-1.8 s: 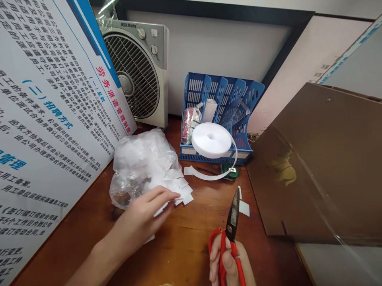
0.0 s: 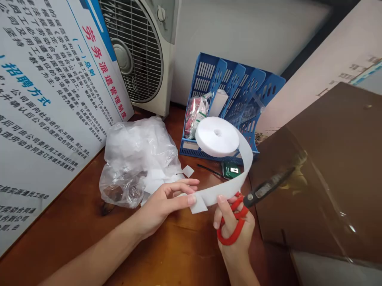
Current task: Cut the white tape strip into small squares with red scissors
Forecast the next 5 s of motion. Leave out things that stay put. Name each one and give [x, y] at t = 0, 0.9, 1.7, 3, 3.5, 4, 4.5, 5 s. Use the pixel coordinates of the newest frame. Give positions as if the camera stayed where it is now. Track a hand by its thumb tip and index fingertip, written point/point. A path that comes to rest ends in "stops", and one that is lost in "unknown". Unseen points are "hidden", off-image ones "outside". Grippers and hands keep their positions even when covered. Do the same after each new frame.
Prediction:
red-handled scissors: [245, 203] [234, 206] [237, 208] hidden [208, 231] stops
left hand: [195, 199]/[195, 198] [201, 202]/[199, 188] [200, 199]/[200, 192] [191, 184]/[195, 181] [194, 190]/[197, 185] stops
right hand: [219, 195]/[224, 204] [207, 201]/[213, 205] [212, 201]/[216, 206] unknown

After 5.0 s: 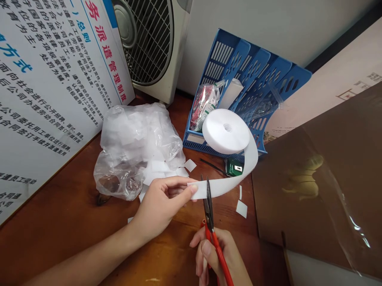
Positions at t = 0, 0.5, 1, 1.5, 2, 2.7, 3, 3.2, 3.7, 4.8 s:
red-handled scissors: [211, 232] [210, 233] [208, 233] [216, 231] [229, 234] [229, 234] [229, 233] [240, 235] [248, 237] [243, 203]
left hand: [199, 189]/[203, 184] [199, 189]/[202, 184] [200, 189]/[202, 184] [192, 188]/[194, 183] [159, 176]/[163, 176] [150, 182]/[156, 180] [168, 198]/[173, 196] [200, 192]/[200, 194] [210, 176]/[211, 177] [202, 202]/[198, 205]
right hand: [203, 238]/[195, 244] [200, 239]/[195, 247] [197, 242]/[194, 254] [202, 238]/[198, 249] [215, 238]/[203, 246] [221, 236]/[205, 245] [223, 236]/[205, 243] [232, 239]/[212, 245] [238, 238]/[219, 241] [217, 198]/[220, 203]

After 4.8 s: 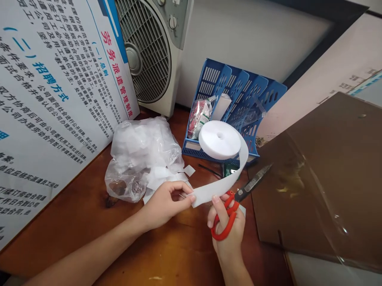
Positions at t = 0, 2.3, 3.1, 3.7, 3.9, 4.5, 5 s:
red-handled scissors: [235, 199] hidden [208, 220] [208, 219] [208, 220] [207, 222] [207, 224]
left hand: [198, 199]/[195, 202] [191, 185]/[192, 179] [193, 186]/[193, 181] stops

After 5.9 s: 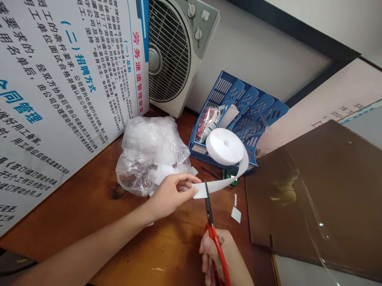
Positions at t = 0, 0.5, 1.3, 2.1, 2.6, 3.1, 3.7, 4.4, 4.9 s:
red-handled scissors: [211, 226] [214, 231] [197, 227] stops
roll of white tape: [225, 146] [225, 146] [225, 146] [225, 146] [225, 146] [225, 145] [241, 138] [225, 148] [217, 147]
left hand: [201, 190]/[202, 185] [198, 185]/[198, 180] [177, 171]/[179, 173] [177, 176]/[175, 177] [176, 173]/[175, 173] [189, 197]/[203, 198] [225, 141]/[225, 151] [212, 157]/[214, 147] [205, 151]/[216, 139]
right hand: [201, 233]/[202, 248] [201, 232]/[208, 252] [204, 243]/[198, 226] [193, 182]/[192, 166] [188, 181]/[184, 170] [220, 166]/[229, 147] [241, 157]/[246, 139] [244, 166]/[248, 141] unknown

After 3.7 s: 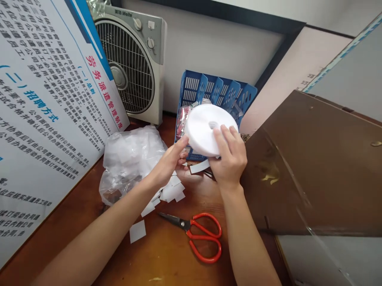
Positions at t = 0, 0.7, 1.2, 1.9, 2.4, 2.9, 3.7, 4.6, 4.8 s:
roll of white tape: [211, 130] [196, 142] [191, 144] [204, 153] [194, 154] [205, 158] [190, 152] [222, 136] [229, 130]
left hand: [188, 136]/[197, 146] [179, 156]/[179, 145] [179, 151]/[185, 136] [186, 157]/[187, 135] [188, 159]/[186, 147] [193, 168]/[191, 149] [188, 150]/[183, 140] [184, 162]/[187, 147] [181, 194]/[188, 167]
right hand: [214, 148]/[211, 130] [215, 156]/[215, 131] unknown

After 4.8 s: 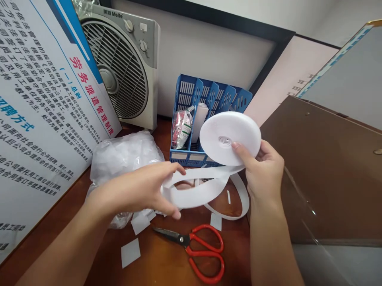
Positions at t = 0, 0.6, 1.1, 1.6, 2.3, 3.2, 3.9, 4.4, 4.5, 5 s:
roll of white tape: [230, 138] [210, 141] stops
white tape template square: hidden hidden hidden hidden hidden hidden [165, 146] [154, 181] [159, 183] [172, 225]
left hand: [181, 210]/[187, 178] [200, 204]/[186, 201] [192, 192]/[183, 194] [192, 175]/[186, 177] [193, 163]/[190, 166] [184, 157]/[182, 152] [177, 149]/[177, 145] [164, 184]/[162, 188] [167, 185]/[164, 189] [179, 229]/[177, 233]
right hand: [234, 143]/[241, 138] [215, 147]/[222, 141] [212, 154]/[225, 148] [194, 203]/[206, 199] [264, 188]/[259, 194] [203, 178]/[191, 174] [205, 170]/[207, 170] [210, 198]/[211, 208] [212, 203]/[210, 211] [255, 209]/[262, 213]

